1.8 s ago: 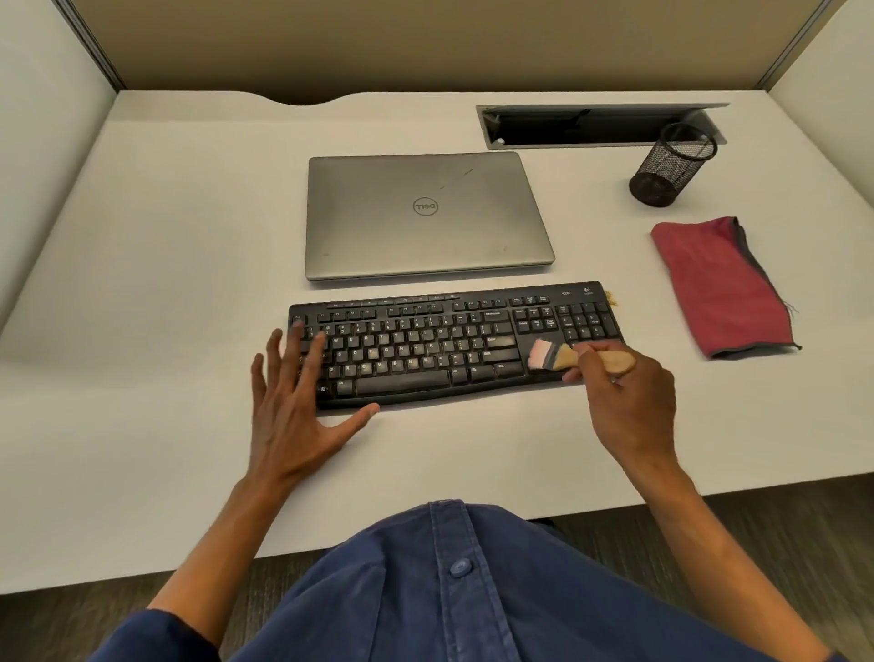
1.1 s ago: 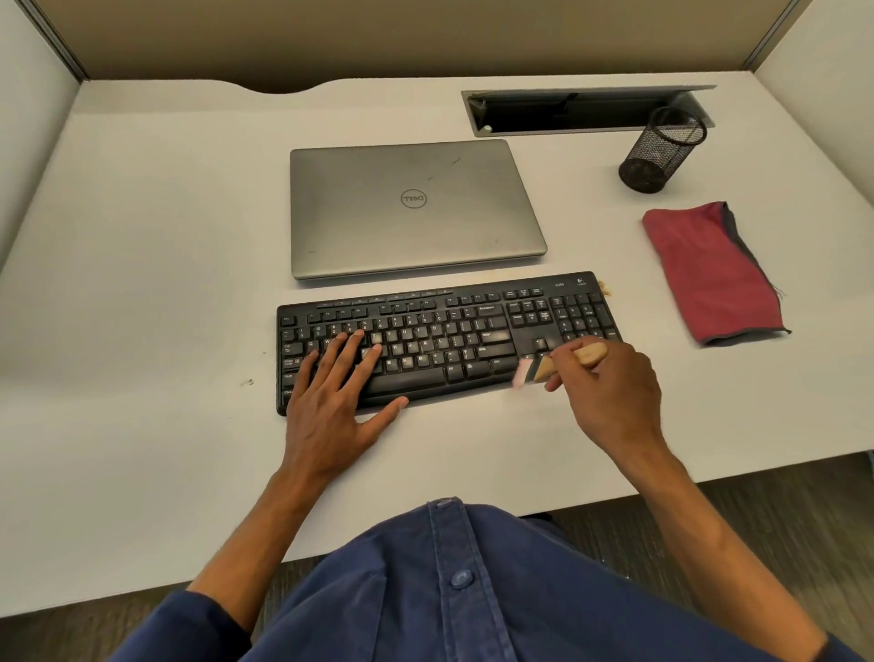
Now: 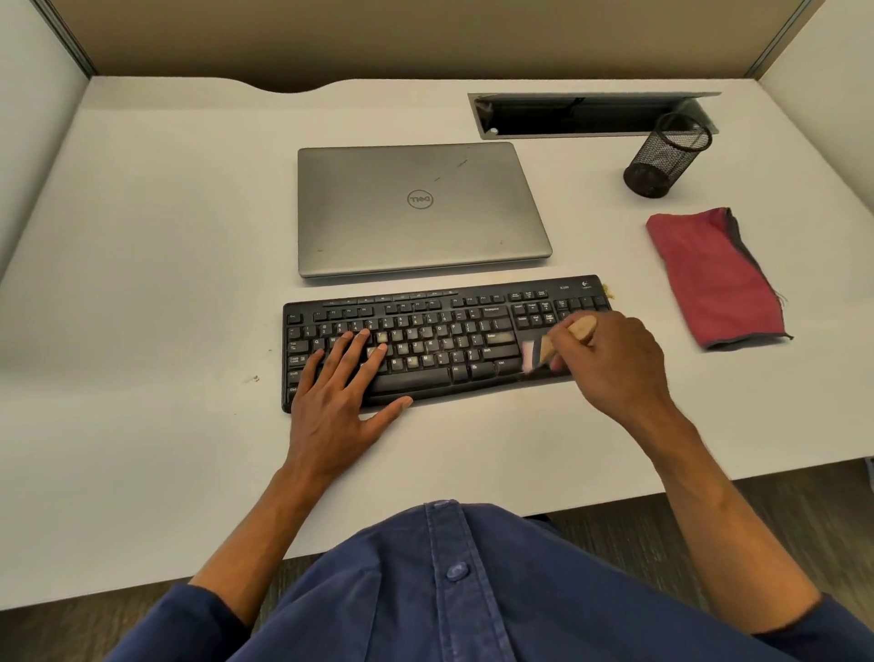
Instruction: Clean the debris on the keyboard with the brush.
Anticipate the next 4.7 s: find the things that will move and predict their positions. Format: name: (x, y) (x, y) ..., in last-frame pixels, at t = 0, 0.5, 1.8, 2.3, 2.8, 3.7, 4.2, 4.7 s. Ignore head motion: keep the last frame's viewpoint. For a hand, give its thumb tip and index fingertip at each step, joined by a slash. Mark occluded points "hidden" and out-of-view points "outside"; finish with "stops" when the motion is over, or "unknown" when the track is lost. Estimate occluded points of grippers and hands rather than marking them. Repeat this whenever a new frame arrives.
small wooden-handled paintbrush: (557, 343) (566, 354) (558, 373) (557, 374) (542, 381) (575, 346) (561, 353) (563, 345)
right hand: (560, 326)/(548, 350) (565, 343)/(551, 364) (565, 357)/(547, 375) (561, 358)/(544, 375) (549, 389)/(535, 375) (580, 343)/(566, 342) (564, 338)/(550, 370) (566, 333)/(550, 364)

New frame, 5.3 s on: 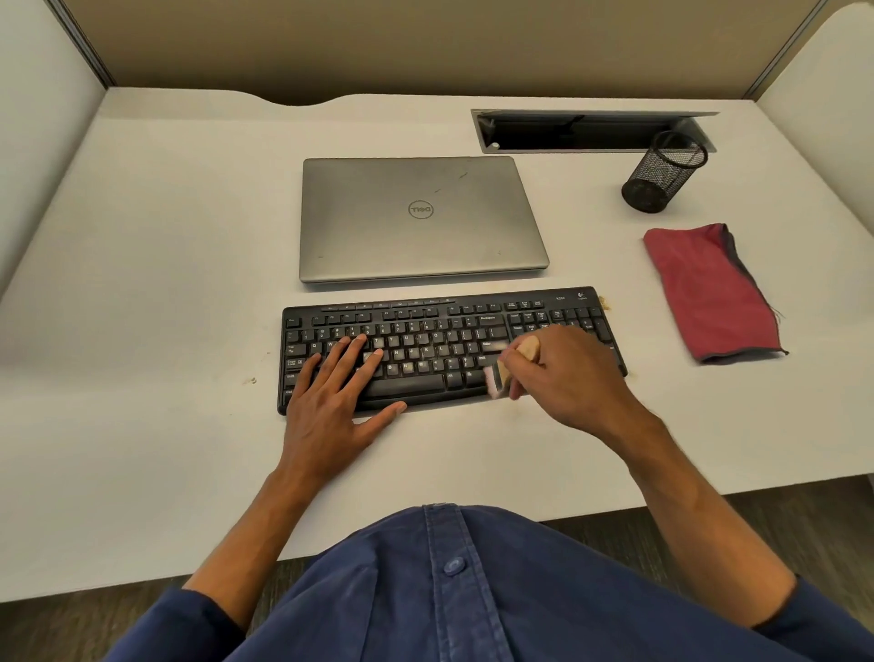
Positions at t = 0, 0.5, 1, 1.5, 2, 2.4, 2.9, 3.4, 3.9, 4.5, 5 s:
small wooden-handled paintbrush: (511, 364) (495, 316) (492, 346) (495, 303) (514, 245) (556, 300) (549, 296) (593, 275) (592, 304) (629, 276) (619, 278)
right hand: (510, 340)/(506, 377) (495, 300)/(479, 335) (483, 324)/(490, 360) (497, 275)/(488, 301) (530, 222)/(512, 236) (564, 266)/(553, 300) (554, 268)/(548, 298) (609, 248)/(595, 277) (602, 280)/(589, 314) (643, 258)/(630, 281) (634, 259)/(615, 283)

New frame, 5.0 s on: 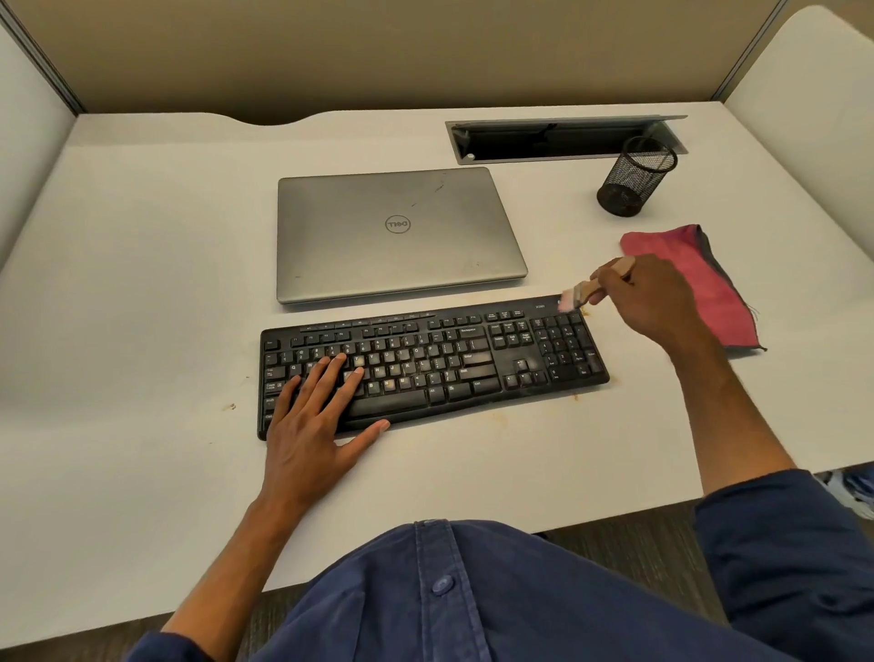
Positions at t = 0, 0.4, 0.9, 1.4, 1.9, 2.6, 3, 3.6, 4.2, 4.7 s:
small wooden-handled paintbrush: (594, 285) (610, 311) (642, 367) (575, 381) (551, 401) (511, 414) (433, 422) (292, 433) (288, 389) (280, 386)
left hand: (378, 419)/(353, 367) (378, 418)/(354, 368) (379, 420)/(354, 369) (337, 429)/(264, 372) (338, 431)/(262, 372) (312, 426)/(261, 368) (247, 429)/(256, 370) stops
right hand: (607, 266)/(591, 290) (627, 299)/(608, 324) (656, 346)/(634, 374) (587, 367)/(567, 390) (565, 389)/(540, 408) (509, 403)/(498, 409) (425, 415)/(422, 419) (279, 434)/(286, 427) (280, 371)/(288, 399) (273, 372)/(276, 396)

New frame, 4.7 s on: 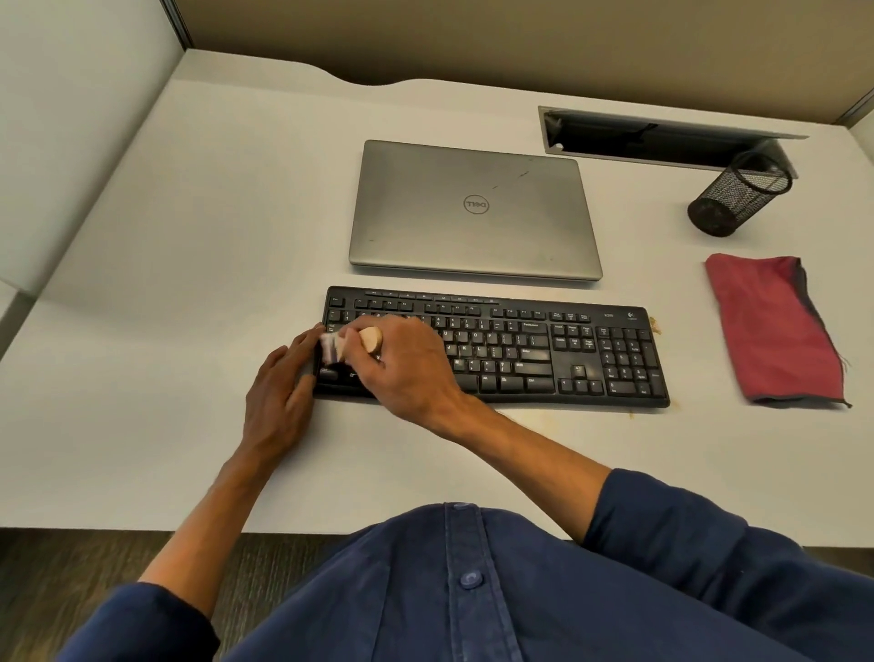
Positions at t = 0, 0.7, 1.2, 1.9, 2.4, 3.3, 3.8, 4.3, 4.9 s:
small wooden-handled paintbrush: (350, 344) (373, 277) (364, 264) (399, 271) (394, 277) (597, 286) (687, 298) (577, 295) (586, 354)
left hand: (304, 372)/(316, 323) (311, 376)/(318, 323) (357, 379)/(323, 323) (363, 386)/(323, 322) stops
right hand: (346, 329)/(344, 352) (374, 255)/(370, 281) (365, 245)/(369, 273) (404, 251)/(408, 265) (395, 260)/(393, 275) (606, 274)/(592, 287) (698, 285)/(684, 304) (585, 279)/(570, 289) (582, 326)/(573, 349)

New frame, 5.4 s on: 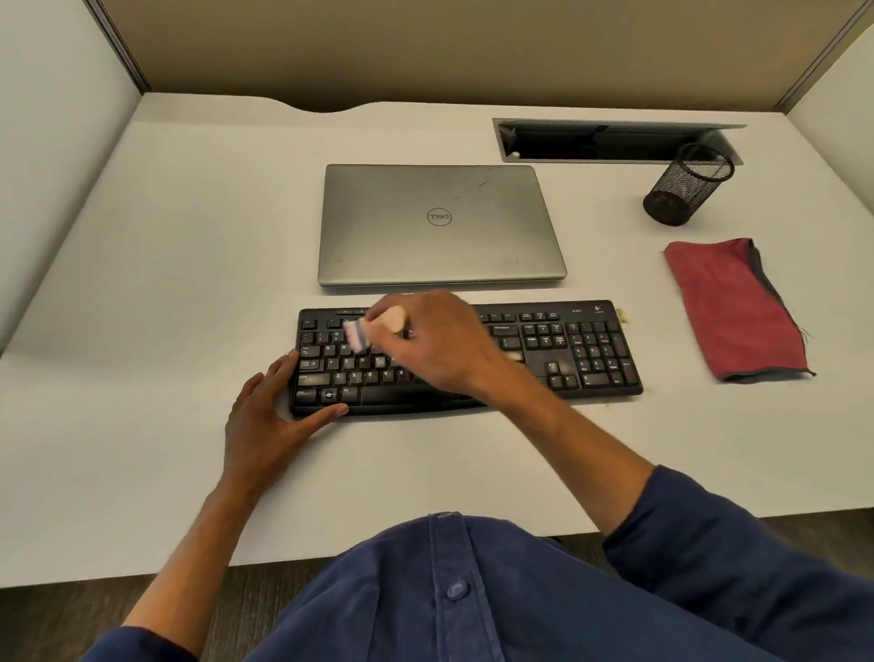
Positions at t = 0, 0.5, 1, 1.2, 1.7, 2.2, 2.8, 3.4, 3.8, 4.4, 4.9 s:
small wooden-handled paintbrush: (374, 328) (322, 377) (404, 391) (459, 396) (537, 396) (599, 372) (602, 355) (611, 324) (630, 304) (640, 310) (634, 346)
left hand: (343, 407)/(302, 347) (340, 407)/(298, 347) (343, 410)/(303, 349) (343, 411)/(300, 348) (344, 412)/(298, 349) (355, 409)/(315, 338) (410, 408)/(382, 352) stops
right hand: (361, 321)/(366, 336) (322, 367)/(320, 379) (395, 383)/(400, 397) (450, 386)/(457, 400) (542, 387)/(537, 392) (603, 361)/(593, 370) (605, 342)/(600, 363) (617, 317)/(607, 332) (638, 295)/(624, 307) (646, 303)/(631, 315) (630, 349)/(618, 350)

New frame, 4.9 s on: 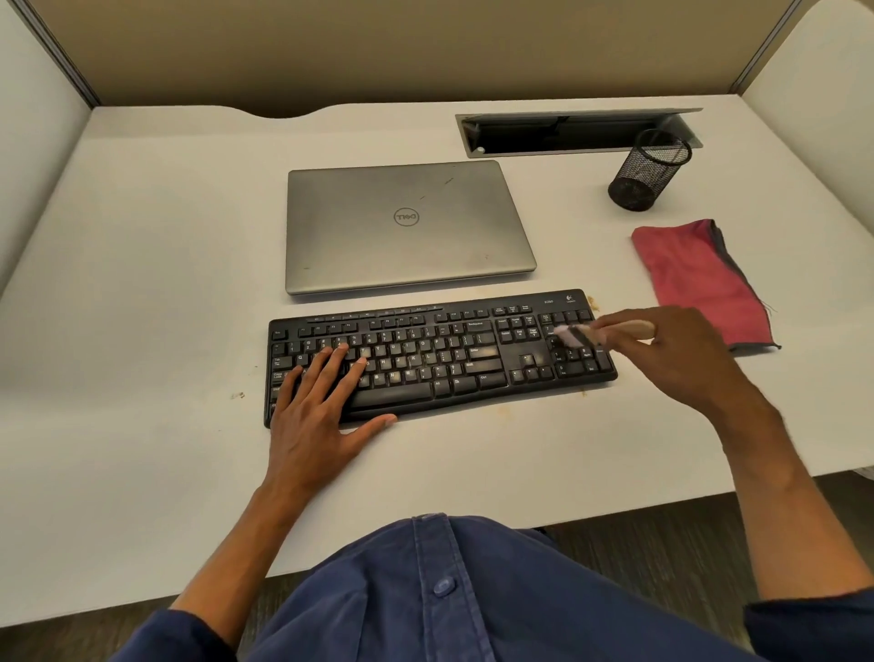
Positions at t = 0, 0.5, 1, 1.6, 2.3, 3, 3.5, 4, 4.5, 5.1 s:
small wooden-handled paintbrush: (601, 333) (638, 331) (630, 317) (591, 299) (488, 312) (285, 328) (410, 312) (462, 300) (294, 341) (467, 320)
left hand: (386, 412)/(355, 357) (386, 412)/(355, 357) (386, 413)/(355, 358) (385, 412)/(356, 358) (350, 418)/(286, 355) (323, 413)/(264, 363) stops
right hand: (598, 336)/(587, 338) (639, 332)/(627, 332) (620, 321)/(611, 321) (590, 309)/(582, 307) (478, 315)/(476, 310) (279, 330)/(284, 325) (405, 318)/(405, 313) (443, 307)/(442, 299) (284, 347)/(287, 344) (464, 327)/(458, 324)

